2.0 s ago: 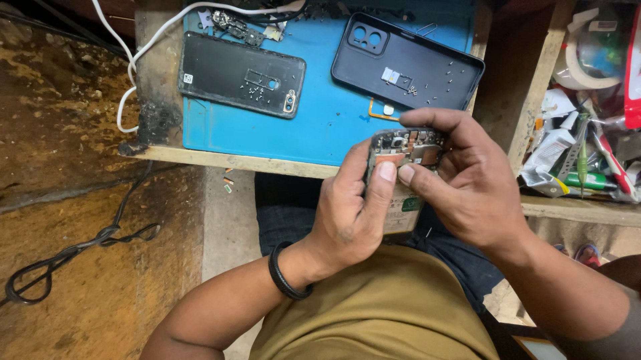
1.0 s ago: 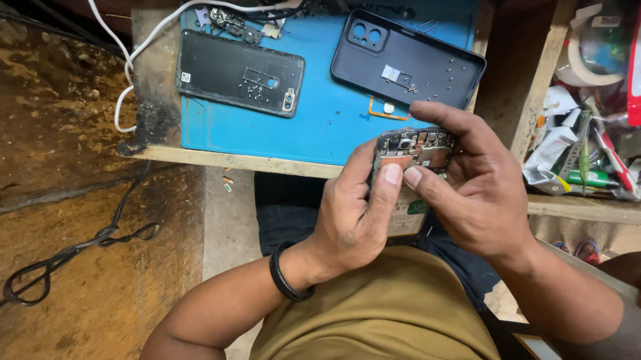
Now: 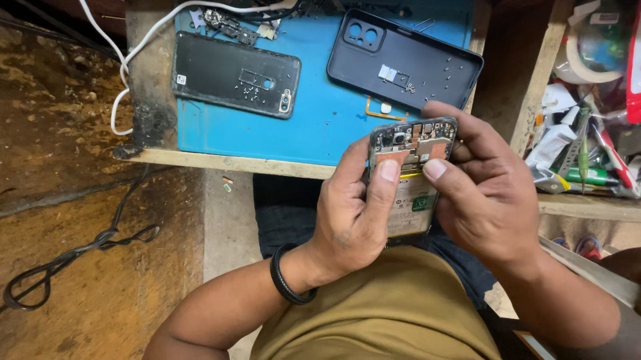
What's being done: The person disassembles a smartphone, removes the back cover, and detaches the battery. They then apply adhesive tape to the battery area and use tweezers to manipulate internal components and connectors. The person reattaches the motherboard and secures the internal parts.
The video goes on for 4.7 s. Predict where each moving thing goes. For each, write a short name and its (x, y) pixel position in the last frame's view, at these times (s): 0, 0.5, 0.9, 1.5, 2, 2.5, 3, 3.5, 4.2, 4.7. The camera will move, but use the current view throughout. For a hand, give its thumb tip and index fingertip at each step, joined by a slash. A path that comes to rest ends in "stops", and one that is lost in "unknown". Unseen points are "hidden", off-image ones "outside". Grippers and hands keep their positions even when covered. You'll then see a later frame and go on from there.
left hand: (391, 167)/(398, 140) (391, 169)/(399, 136) (388, 170)/(396, 137) (385, 169)/(392, 134) (386, 172)/(398, 146) (390, 176)/(400, 148) (393, 179)/(396, 144) (389, 176)/(395, 146) (384, 181)/(392, 143) (393, 191)/(391, 148)
right hand: (433, 165)/(432, 108) (431, 168)/(448, 98) (426, 168)/(439, 95) (421, 169)/(435, 98) (439, 185)/(448, 98) (438, 177)/(452, 106) (434, 175)/(458, 102) (431, 175)/(448, 102) (438, 183)/(453, 103) (437, 184)/(454, 118)

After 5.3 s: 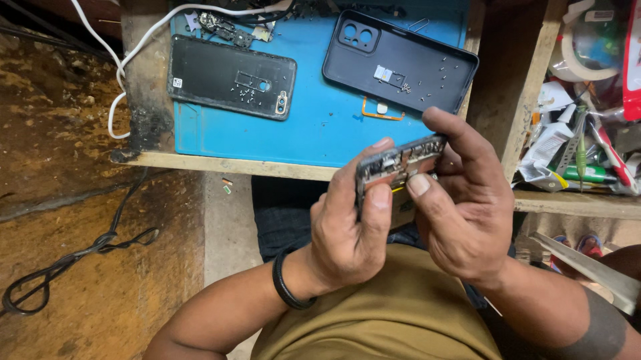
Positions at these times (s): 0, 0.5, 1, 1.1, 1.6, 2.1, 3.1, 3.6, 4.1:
opened smartphone with exposed battery and motherboard: (400, 185) (391, 189) (398, 190) (399, 190) (405, 186) (392, 189) (382, 174) stops
left hand: (378, 187)/(375, 143) (368, 170)/(385, 147) (373, 175)/(386, 151) (375, 177)/(387, 151) (386, 185)/(388, 143) (371, 167)/(386, 152) (337, 173)/(333, 159) (340, 206)/(318, 166) (334, 207)/(318, 177)
right hand: (419, 181)/(436, 119) (411, 198)/(434, 102) (440, 173)/(432, 118) (439, 175)/(434, 119) (436, 172)/(436, 123) (427, 163)/(421, 112) (556, 159)/(579, 144) (553, 167)/(567, 159) unknown

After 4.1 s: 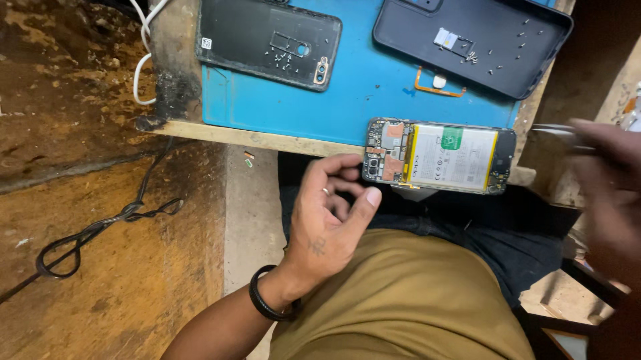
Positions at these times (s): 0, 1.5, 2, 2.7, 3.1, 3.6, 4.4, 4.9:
opened smartphone with exposed battery and motherboard: (439, 156) (427, 155) (426, 156) (429, 158) (430, 158) (443, 157) (426, 158) (426, 158)
curved metal tweezers: hidden (407, 122) (405, 123) (402, 124) (403, 125) (525, 103) (407, 124) (408, 124)
left hand: (373, 193)/(357, 158) (368, 146)/(375, 125) (364, 152)/(378, 128) (368, 151)/(378, 130) (367, 152)/(381, 131) (364, 153)/(383, 129) (363, 156)/(379, 128) (362, 155)/(378, 127)

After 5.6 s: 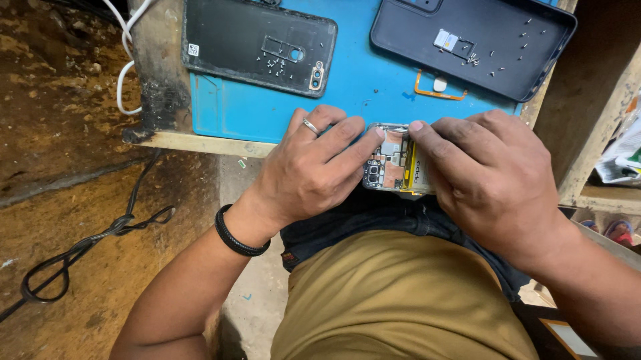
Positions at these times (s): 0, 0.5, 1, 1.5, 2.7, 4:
opened smartphone with exposed battery and motherboard: (425, 160) (436, 160) (441, 161) (433, 160) stops
curved metal tweezers: (406, 128) (425, 119) (440, 124) (423, 127) (421, 137) (421, 146)
right hand: (423, 148)/(414, 125) (447, 139)/(440, 115) (463, 142)/(458, 120) (446, 143)/(437, 121) (452, 164)/(427, 133) (429, 163)/(430, 142)

